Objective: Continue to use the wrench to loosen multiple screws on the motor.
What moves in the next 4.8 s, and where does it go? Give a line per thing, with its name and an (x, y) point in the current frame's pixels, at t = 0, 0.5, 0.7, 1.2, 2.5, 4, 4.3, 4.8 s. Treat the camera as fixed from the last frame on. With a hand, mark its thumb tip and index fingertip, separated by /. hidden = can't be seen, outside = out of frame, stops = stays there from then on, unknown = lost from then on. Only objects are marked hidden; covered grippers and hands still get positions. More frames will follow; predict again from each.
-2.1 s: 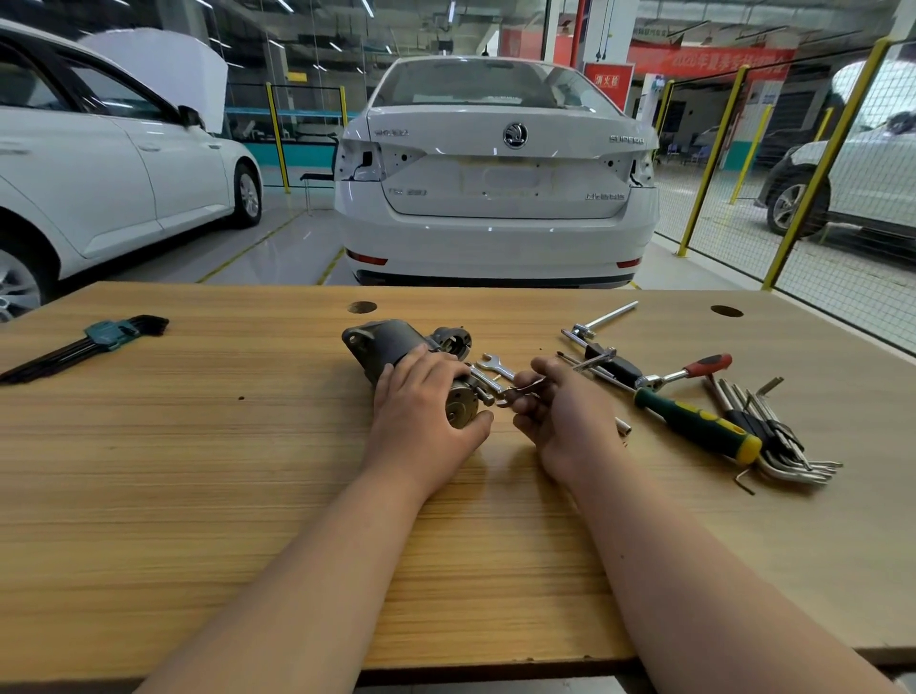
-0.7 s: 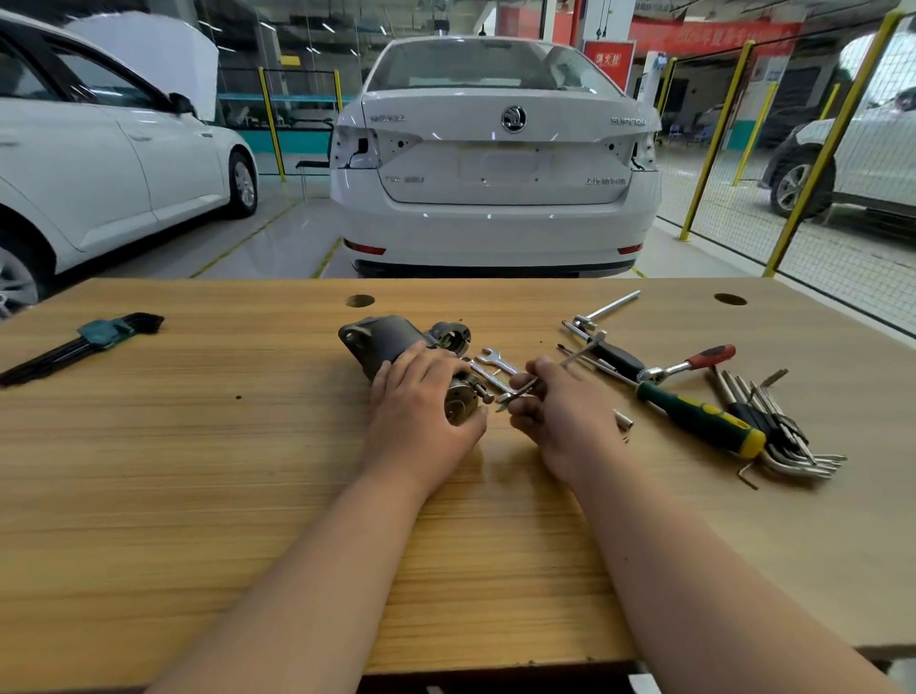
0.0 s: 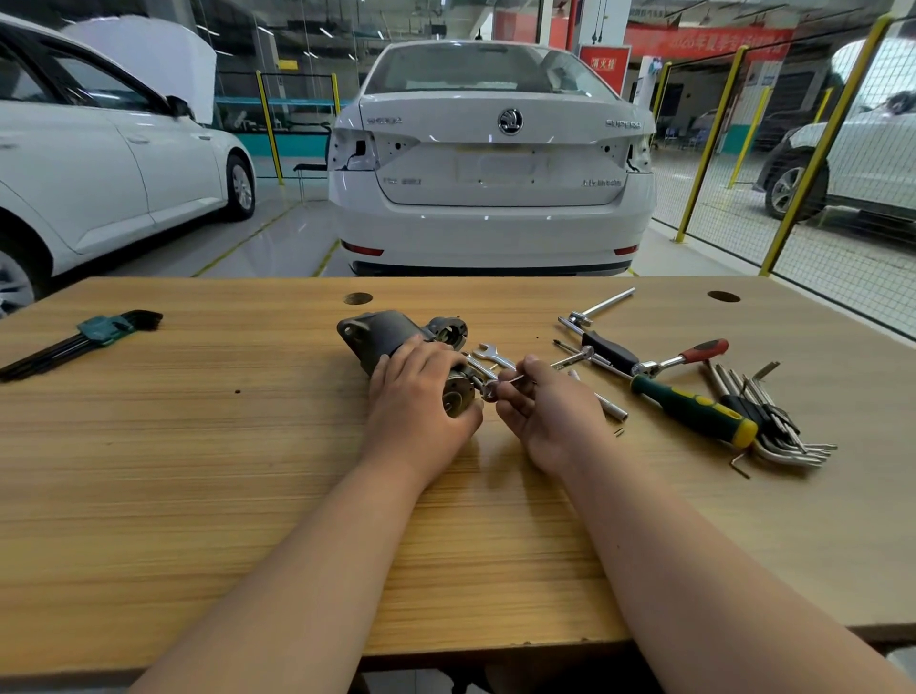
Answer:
silver combination wrench: (538, 372) (537, 375) (545, 343) (541, 334) (536, 348) (540, 349) (432, 391) (575, 356)
right hand: (522, 358)/(511, 368) (518, 359)/(509, 368) (519, 340)/(508, 346) (503, 335)/(497, 340) (520, 348)/(511, 337) (517, 347)/(510, 346) (446, 394)/(431, 379) (556, 350)/(547, 343)

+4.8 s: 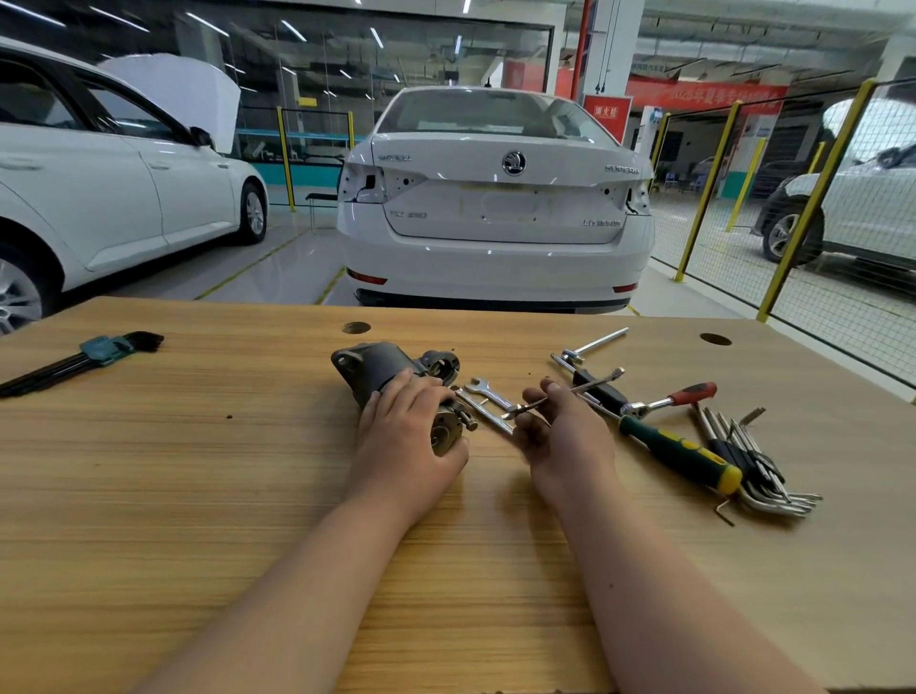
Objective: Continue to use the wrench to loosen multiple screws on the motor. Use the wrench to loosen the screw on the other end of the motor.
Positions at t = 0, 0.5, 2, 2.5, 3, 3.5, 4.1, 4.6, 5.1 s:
gray starter motor: (398, 389) (398, 385) (403, 383) (410, 407) (380, 404) (344, 411) (359, 417) (401, 399) (346, 421)
silver combination wrench: (563, 395) (473, 403) (609, 422) (534, 397) (540, 408) (518, 411) (514, 415) (532, 405) (527, 404)
left hand: (466, 429)/(454, 380) (464, 431)/(451, 385) (460, 428)/(452, 388) (464, 398)/(398, 343) (404, 386)/(354, 338) (347, 389)/(299, 334) (380, 331)/(350, 322) (377, 323)/(361, 326) (295, 365)/(301, 374)
right hand: (544, 388)/(535, 381) (459, 416)/(478, 448) (604, 419)/(615, 423) (515, 396)/(508, 409) (521, 410)/(522, 438) (505, 414)/(504, 440) (504, 423)/(509, 450) (517, 412)/(513, 436) (524, 405)/(508, 428)

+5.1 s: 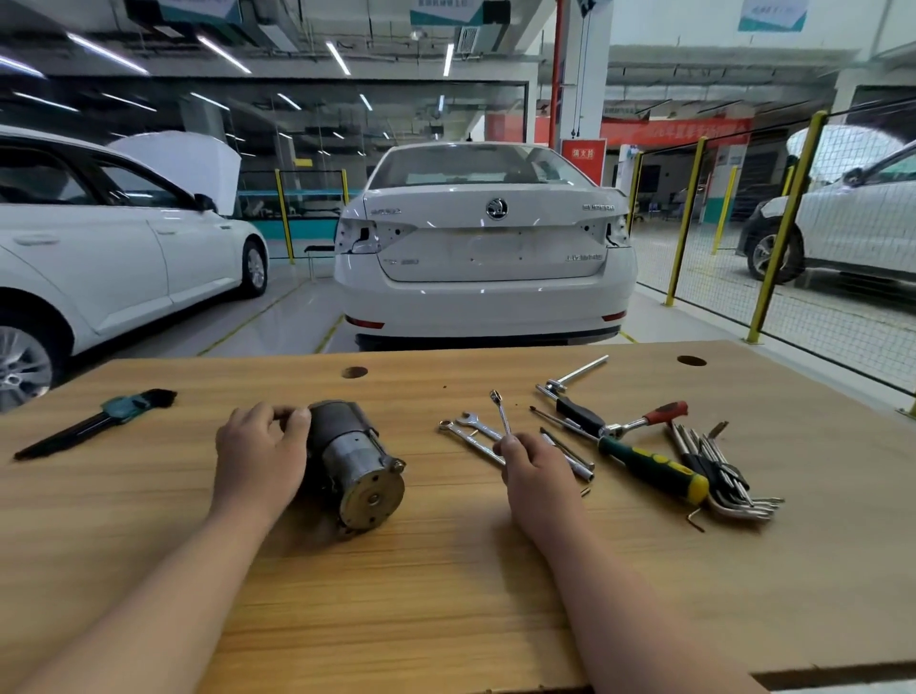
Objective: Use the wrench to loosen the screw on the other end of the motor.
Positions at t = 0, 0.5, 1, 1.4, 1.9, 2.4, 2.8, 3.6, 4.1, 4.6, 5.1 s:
gray starter motor: (346, 458) (338, 463) (337, 463) (340, 463) (335, 462) (346, 459) (346, 454) (343, 451) (343, 449) (334, 449) (359, 440)
silver combination wrench: (508, 432) (495, 438) (466, 431) (458, 446) (472, 449) (466, 458) (471, 449) (465, 429) (450, 408) (362, 461) (450, 407)
left hand: (299, 410)/(304, 418) (344, 519)/(326, 474) (346, 518)/(324, 483) (351, 506)/(328, 465) (394, 444)/(402, 434) (429, 504)/(409, 431) (440, 484)/(409, 430) (432, 469)/(415, 434) (429, 470)/(426, 440) (391, 474)/(396, 429) (436, 465)/(419, 430)
right hand: (505, 433)/(492, 455) (490, 440)/(483, 455) (461, 415)/(448, 423) (457, 418)/(434, 423) (486, 427)/(472, 434) (473, 441)/(464, 445) (475, 430)/(463, 435) (468, 403)/(447, 418) (430, 402)/(416, 434) (349, 463)/(366, 453) (428, 391)/(422, 427)

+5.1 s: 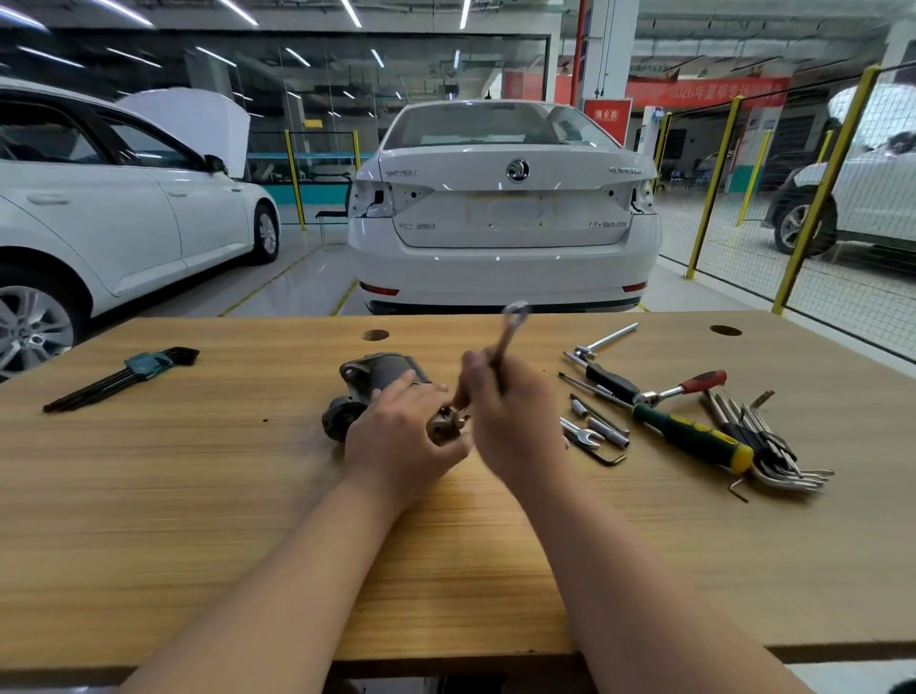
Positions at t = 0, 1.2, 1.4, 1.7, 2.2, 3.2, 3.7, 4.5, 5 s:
gray starter motor: (389, 399) (411, 399) (412, 399) (412, 399) (407, 397) (411, 402) (401, 393) (414, 405) (408, 401)
silver combination wrench: (490, 366) (530, 425) (528, 424) (517, 376) (472, 357) (530, 418) (394, 423) (533, 419) (530, 412)
left hand: (469, 427)/(450, 391) (468, 433)/(455, 400) (470, 431)/(454, 402) (469, 433)/(453, 403) (465, 438)/(448, 404) (467, 430)/(457, 397) (439, 461)/(431, 417) (487, 463)/(460, 396) (473, 439)/(457, 397)
right hand: (467, 349)/(459, 386) (514, 407)/(497, 413) (511, 404)/(495, 411) (498, 361)/(477, 382) (446, 353)/(436, 369) (516, 402)/(500, 411) (395, 427)/(388, 408) (534, 394)/(507, 401) (527, 399)/(503, 403)

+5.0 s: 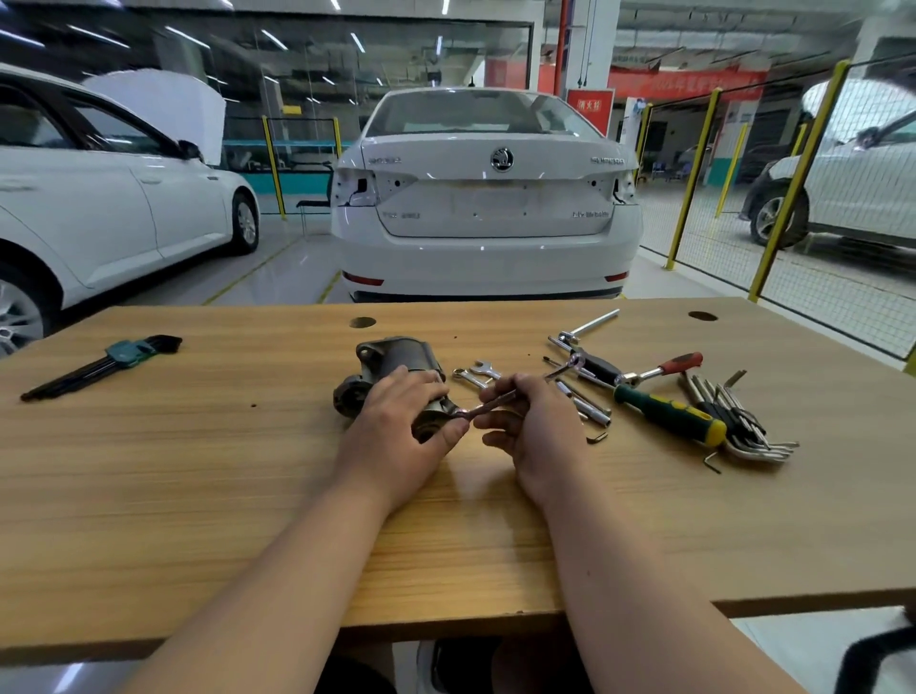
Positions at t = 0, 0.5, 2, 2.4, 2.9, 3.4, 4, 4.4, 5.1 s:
silver combination wrench: (517, 392) (520, 387) (517, 397) (475, 348) (529, 355) (517, 395) (400, 384) (515, 394) (519, 389)
left hand: (461, 419)/(445, 378) (465, 415)/(445, 384) (462, 417)/(443, 383) (450, 412)/(442, 387) (474, 429)/(448, 382) (462, 417)/(445, 384) (425, 430)/(415, 393) (469, 427)/(447, 385) (459, 413)/(443, 384)
right hand: (513, 379)/(490, 383) (514, 373)/(492, 378) (509, 379)/(492, 379) (451, 351)/(438, 353) (513, 348)/(498, 345) (500, 379)/(491, 377) (398, 389)/(395, 385) (503, 383)/(490, 386) (504, 375)/(491, 377)

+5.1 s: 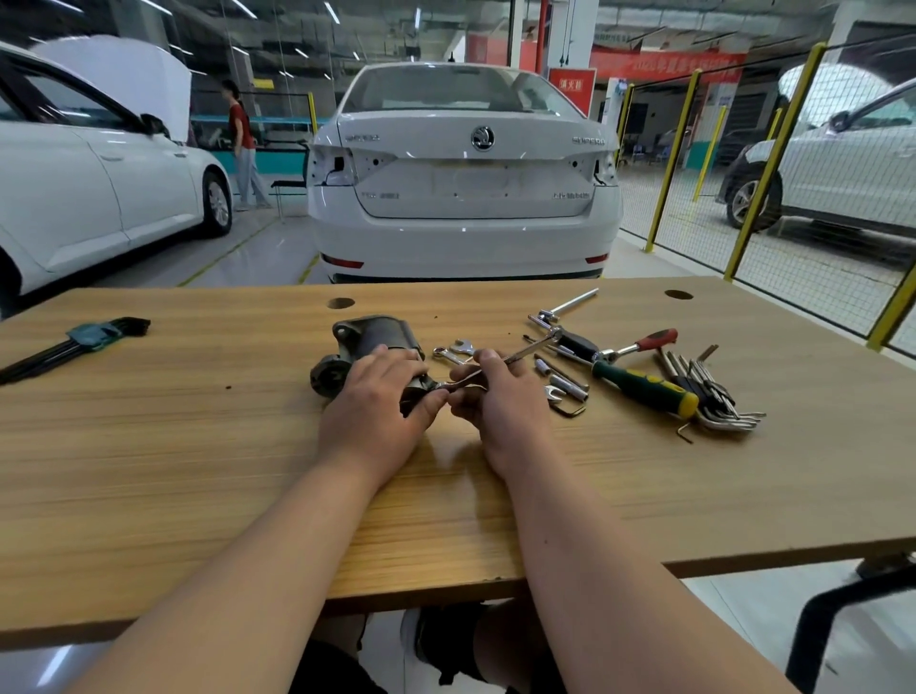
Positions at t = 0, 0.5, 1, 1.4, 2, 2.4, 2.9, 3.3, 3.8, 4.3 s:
silver combination wrench: (498, 365) (385, 352) (497, 369) (500, 378) (495, 371) (440, 345) (498, 362) (495, 374) (492, 365) (477, 337)
left hand: (438, 390)/(422, 362) (412, 401)/(401, 365) (447, 408)/(426, 362) (445, 398)/(424, 365) (439, 396)/(423, 364) (420, 401)/(417, 366) (440, 406)/(425, 362) (437, 400)/(425, 366) stops
right hand: (482, 351)/(470, 353) (389, 360)/(383, 352) (485, 352)/(470, 355) (481, 367)/(468, 369) (475, 359)/(463, 360) (418, 350)/(410, 357) (484, 346)/(469, 347) (475, 363)/(464, 361) (475, 353)/(461, 354) (452, 331)/(434, 341)

